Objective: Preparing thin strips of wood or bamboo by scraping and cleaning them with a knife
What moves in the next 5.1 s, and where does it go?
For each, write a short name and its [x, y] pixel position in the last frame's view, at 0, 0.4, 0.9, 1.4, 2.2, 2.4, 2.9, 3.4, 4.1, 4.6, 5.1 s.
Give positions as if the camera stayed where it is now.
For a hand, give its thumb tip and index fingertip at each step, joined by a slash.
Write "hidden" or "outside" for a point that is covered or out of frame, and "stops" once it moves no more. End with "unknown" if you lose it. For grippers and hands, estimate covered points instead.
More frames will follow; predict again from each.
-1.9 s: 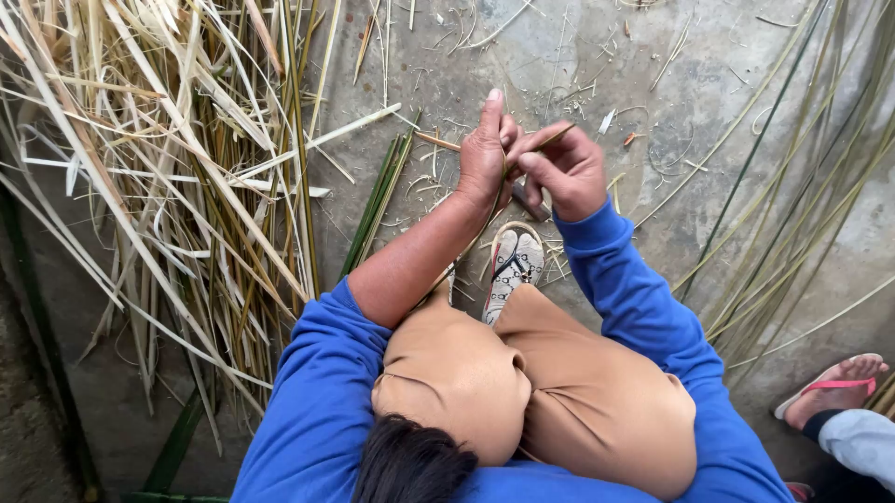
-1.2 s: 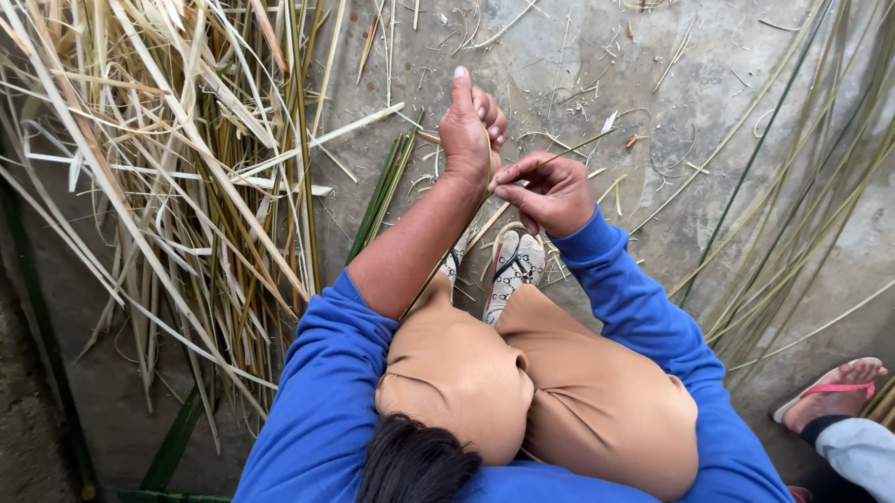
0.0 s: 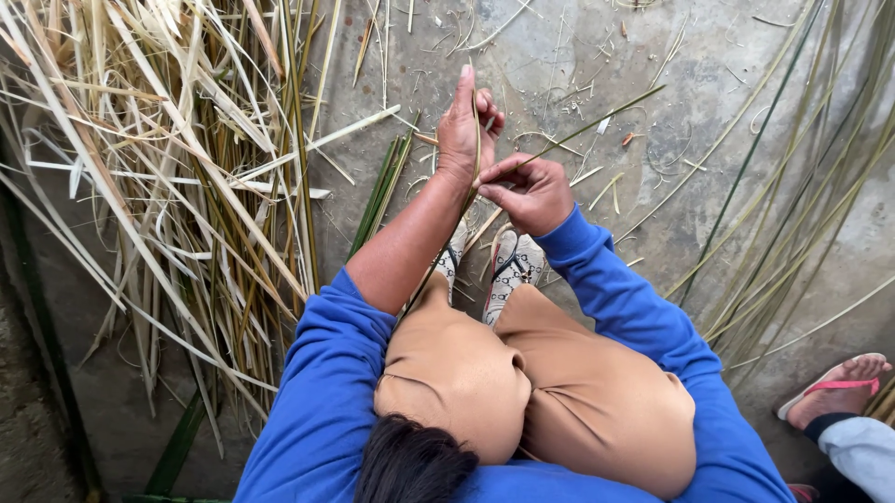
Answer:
green outer bamboo strip: [538, 152] [587, 118] [590, 98] [619, 99] [602, 102] [606, 108] [602, 83] [599, 92] [606, 61] [589, 68] [624, 68]
pale inner bamboo strip: [477, 126] [525, 83] [490, 79] [522, 78] [469, 68] [484, 67] [501, 67] [471, 56] [514, 50] [486, 46] [550, 53]
left hand: [462, 72]/[474, 105] [510, 85]/[516, 125] [482, 72]/[490, 101] [505, 75]/[522, 114] [462, 64]/[475, 86] [476, 60]/[487, 83] [494, 66]/[500, 97] [467, 49]/[478, 61] [503, 48]/[515, 78] [482, 46]/[489, 67] [532, 57]/[542, 91]
right hand: [486, 194]/[489, 180] [517, 156]/[526, 143] [500, 170]/[508, 153] [511, 160]/[520, 147] [492, 185]/[497, 170] [492, 188]/[494, 175] [505, 154]/[514, 136] [495, 171]/[500, 155] [521, 131]/[532, 108] [511, 155]/[520, 135] [534, 138]/[545, 128]

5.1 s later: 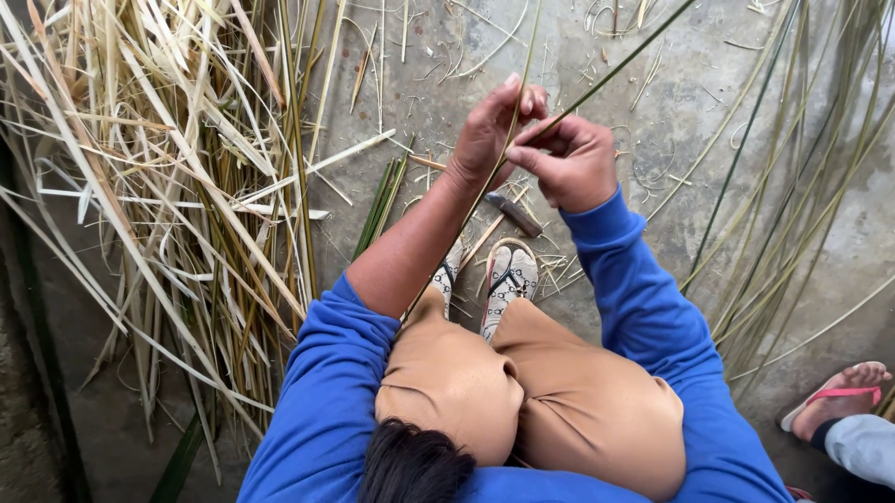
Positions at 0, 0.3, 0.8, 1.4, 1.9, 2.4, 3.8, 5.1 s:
green outer bamboo strip: [594, 88] [580, 84] [580, 99] [585, 80] [580, 95] [587, 72] [573, 78] [570, 77]
pale inner bamboo strip: [526, 77] [510, 72] [475, 69] [509, 73] [472, 61] [527, 60] [504, 63] [498, 55]
left hand: [510, 80]/[520, 111] [504, 69]/[510, 99] [467, 58]/[480, 81] [500, 76]/[509, 109] [467, 58]/[476, 86] [512, 69]/[523, 104] [493, 67]/[504, 100] [492, 61]/[494, 90]
right hand: [515, 155]/[525, 145] [509, 160]/[517, 143] [484, 191]/[489, 175] [511, 156]/[522, 139] [487, 194]/[493, 176] [509, 153]/[518, 135] [503, 153]/[513, 133] [498, 157]/[506, 143]

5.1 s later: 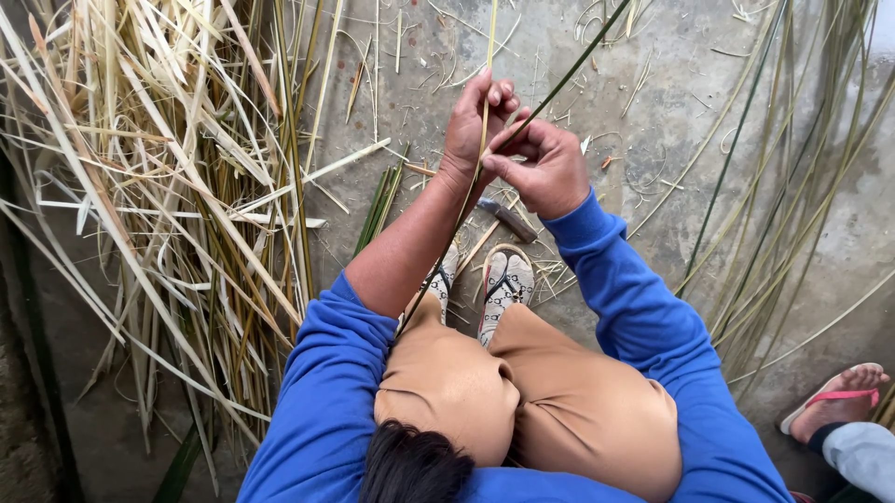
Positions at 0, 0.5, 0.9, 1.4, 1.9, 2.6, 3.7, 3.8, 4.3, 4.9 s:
green outer bamboo strip: [559, 87] [565, 91] [560, 76] [557, 103] [561, 89] [572, 113] [580, 89] [584, 90] [612, 90] [574, 81]
pale inner bamboo strip: [489, 67] [493, 67] [494, 71] [466, 68] [495, 83] [457, 74] [467, 73] [462, 73] [494, 79] [465, 84]
left hand: [484, 72]/[486, 100] [475, 67]/[496, 96] [485, 80]/[490, 110] [463, 70]/[468, 95] [477, 84]/[489, 115] [451, 75]/[456, 104] [460, 72]/[463, 99] [458, 72]/[461, 98] [485, 88]/[495, 119] [460, 92]/[470, 112]
right hand: [491, 165]/[499, 151] [483, 183]/[488, 169] [495, 147]/[503, 129] [470, 207]/[474, 192] [478, 174]/[483, 163] [462, 212]/[467, 198] [472, 172]/[482, 156] [472, 175]/[479, 161] [484, 165]/[493, 147] [487, 170]/[494, 154]

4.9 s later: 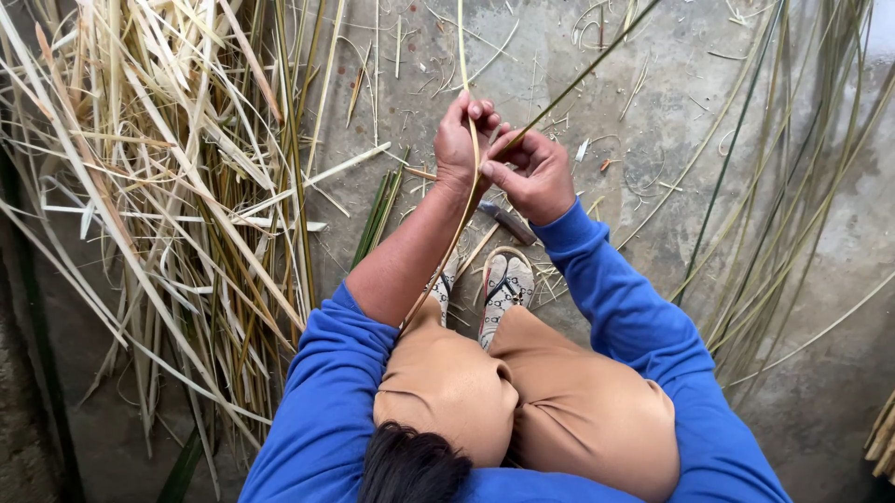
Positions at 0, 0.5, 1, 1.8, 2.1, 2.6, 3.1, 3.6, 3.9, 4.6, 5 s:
green outer bamboo strip: [573, 84] [612, 94] [579, 85] [600, 81] [593, 89] [615, 95] [561, 122] [583, 105] [551, 108] [596, 111] [567, 129]
pale inner bamboo strip: [466, 87] [497, 87] [461, 95] [471, 99] [450, 96] [501, 103] [445, 102] [479, 103] [450, 107] [458, 111] [430, 116]
left hand: [461, 94]/[471, 115] [490, 96]/[499, 127] [459, 102]/[469, 130] [469, 118]/[479, 144] [448, 107]/[461, 130] [479, 126]/[487, 158] [441, 118]/[452, 144] [469, 125]/[474, 162] [448, 129]/[454, 156] [453, 137]/[458, 168] [425, 136]/[429, 161]
right hand: [487, 171]/[494, 156] [485, 181]/[490, 166] [482, 173]/[496, 157] [484, 168]/[500, 156] [478, 193]/[496, 178] [482, 189]/[497, 175] [468, 218]/[480, 200] [483, 187]/[496, 173] [469, 209]/[482, 190] [483, 192]/[496, 183] [461, 237]/[472, 225]

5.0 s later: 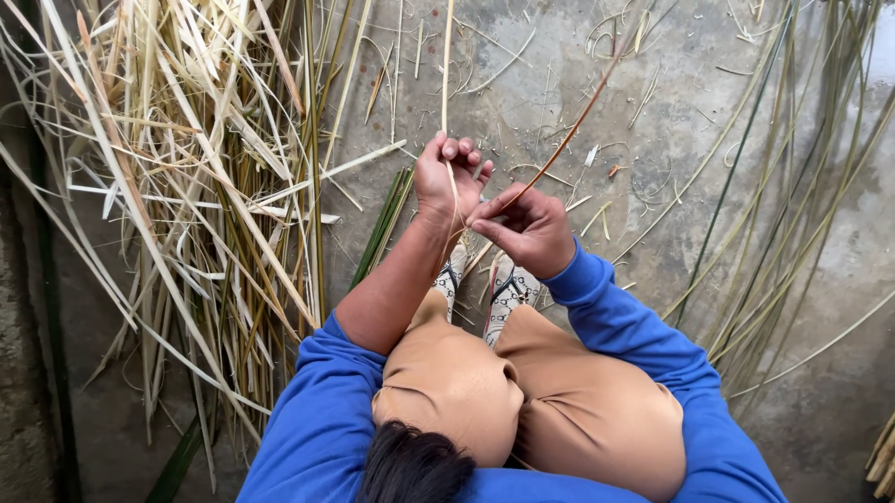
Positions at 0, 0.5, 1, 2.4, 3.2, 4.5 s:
green outer bamboo strip: [579, 122] [692, 225] [746, 260] hidden hidden hidden
pale inner bamboo strip: [445, 112] [416, 111] [381, 130] [266, 170] hidden hidden
wooden-handled knife: [517, 224] [517, 224] [517, 224] [517, 224] [517, 224] [564, 214]
left hand: [438, 132]/[442, 155] [395, 175]/[404, 187] [357, 237]/[365, 231] [270, 279]/[263, 266] [340, 221]/[336, 211] [436, 245]/[444, 232]
right hand: [472, 226]/[483, 215] [587, 277]/[601, 263] [703, 314]/[726, 306] [584, 270]/[587, 261] [578, 274]/[579, 267] [551, 224]/[565, 206]

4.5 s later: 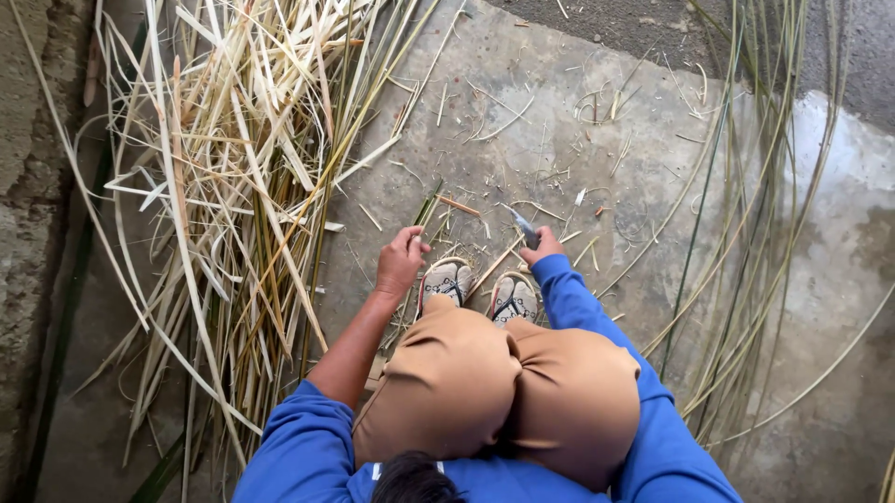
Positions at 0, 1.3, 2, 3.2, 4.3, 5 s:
wooden-handled knife: [529, 232] [516, 305] [526, 242] [462, 209] [468, 217] [478, 195]
thin yellow-green bamboo strip: [418, 238] [494, 221] [464, 243] [462, 226] [461, 234] [458, 238]
left hand: [417, 242]/[425, 232] [493, 225]/[497, 222] [463, 244]/[467, 234] [458, 233]/[462, 230] [458, 239]/[463, 234] [457, 247]/[460, 243]
right hand: [522, 251]/[534, 238] [518, 234]/[508, 208] [549, 190]/[528, 182] [480, 229]/[474, 217] [480, 236]/[472, 223] [497, 214]/[488, 205]

